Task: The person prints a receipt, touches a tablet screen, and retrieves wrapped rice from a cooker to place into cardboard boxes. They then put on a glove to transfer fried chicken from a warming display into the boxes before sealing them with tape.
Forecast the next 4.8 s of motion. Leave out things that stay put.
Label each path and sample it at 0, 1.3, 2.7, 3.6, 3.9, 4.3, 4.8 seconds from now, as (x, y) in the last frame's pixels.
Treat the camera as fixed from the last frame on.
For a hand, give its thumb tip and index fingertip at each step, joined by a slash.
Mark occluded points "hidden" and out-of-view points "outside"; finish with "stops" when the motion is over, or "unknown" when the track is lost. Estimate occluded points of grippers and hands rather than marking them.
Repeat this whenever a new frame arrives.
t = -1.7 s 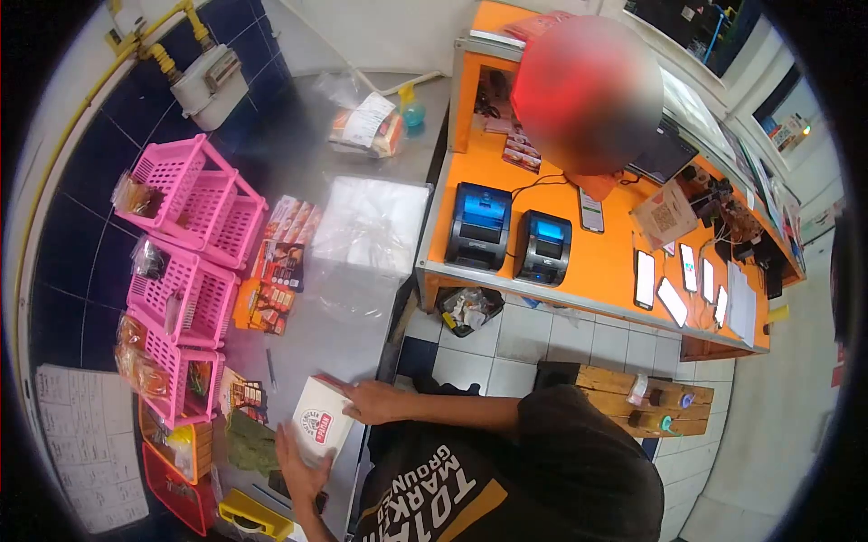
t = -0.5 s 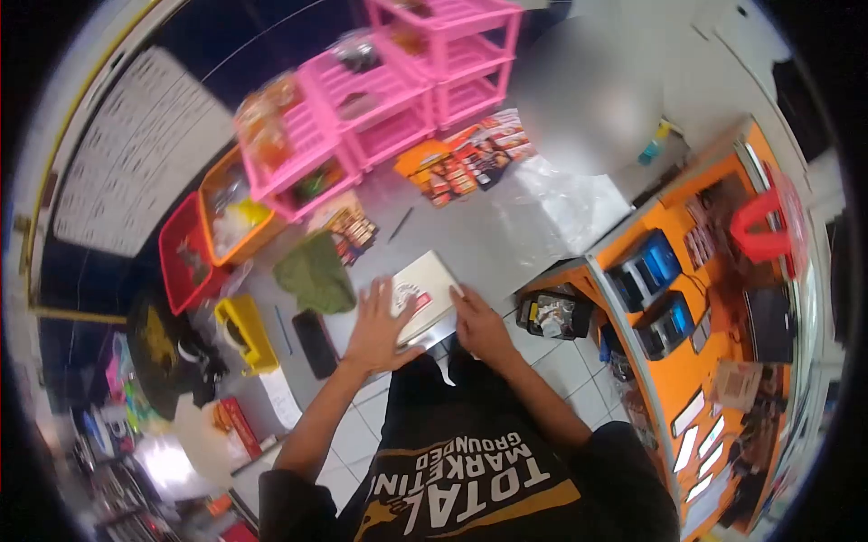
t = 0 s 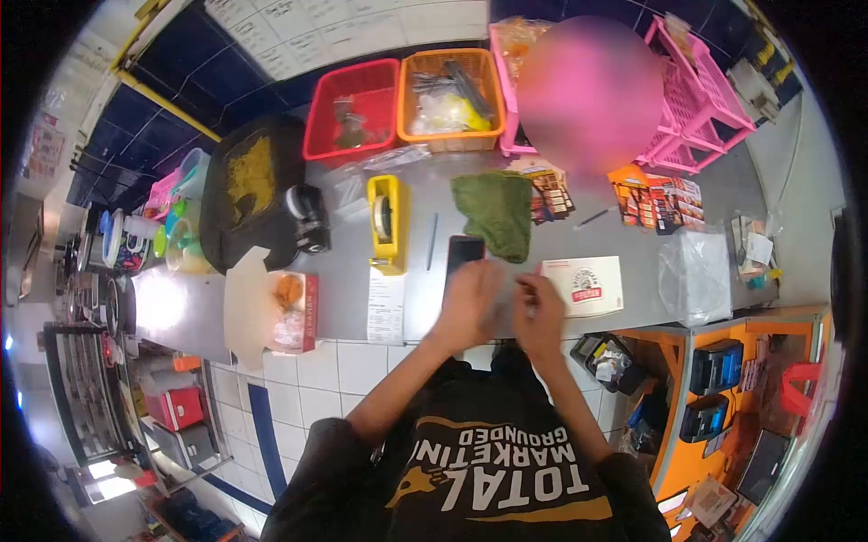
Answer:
white and red cardboard food box: (282, 310) (282, 310) (282, 310) (282, 310) (277, 303) (288, 314) (298, 301)
left hand: (491, 307)/(496, 270) (368, 273)/(367, 256) unknown
right hand: (518, 290)/(522, 272) (406, 276)/(413, 278) (586, 316)/(587, 319) (488, 315)/(495, 287) (332, 308)/(331, 292) (315, 316)/(324, 315) (322, 260)/(324, 242)

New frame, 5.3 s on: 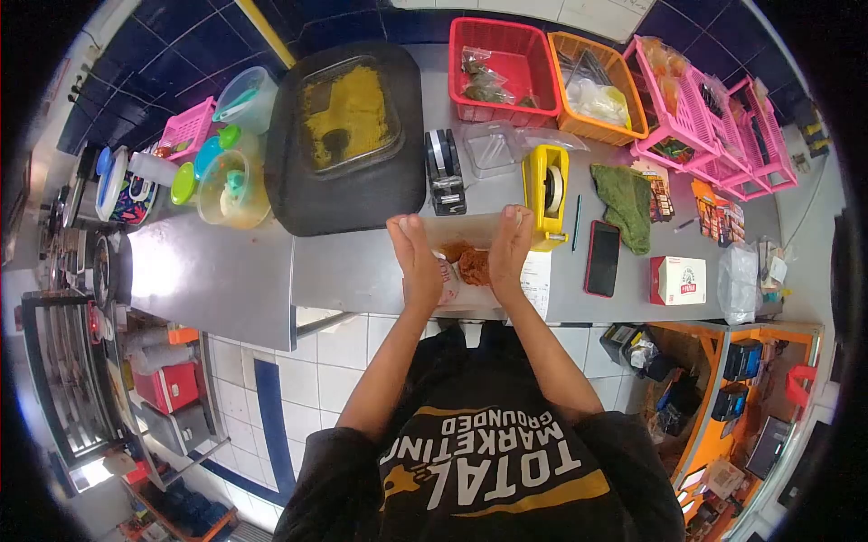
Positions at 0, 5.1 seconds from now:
white and red cardboard food box: (464, 267) (478, 294)
left hand: (409, 218)/(418, 219) (438, 284)/(438, 227)
right hand: (513, 213)/(506, 208) (656, 423)/(668, 407)

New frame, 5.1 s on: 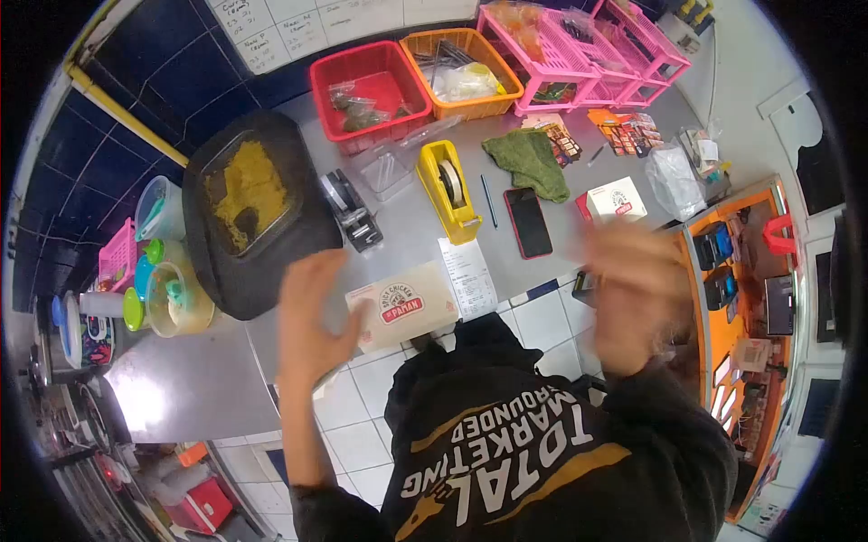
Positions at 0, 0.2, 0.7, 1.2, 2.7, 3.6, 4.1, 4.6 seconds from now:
white and red cardboard food box: (400, 305) (412, 302) (419, 288) (418, 289) (413, 267) (419, 266) (450, 248) (448, 264)
left hand: (361, 312)/(340, 262) (402, 336)/(397, 282) (414, 323)/(423, 284) (412, 324)/(425, 288) (422, 302)/(416, 264) (424, 304)/(417, 264) (438, 284)/(410, 260) (416, 269)/(385, 271)
right hand: (616, 347)/(615, 327) (454, 307)/(453, 274) (453, 310)/(454, 272) (460, 310)/(451, 279) (476, 261)/(476, 262) (429, 301)/(433, 299) (619, 209)/(618, 209) (676, 187)/(677, 186)

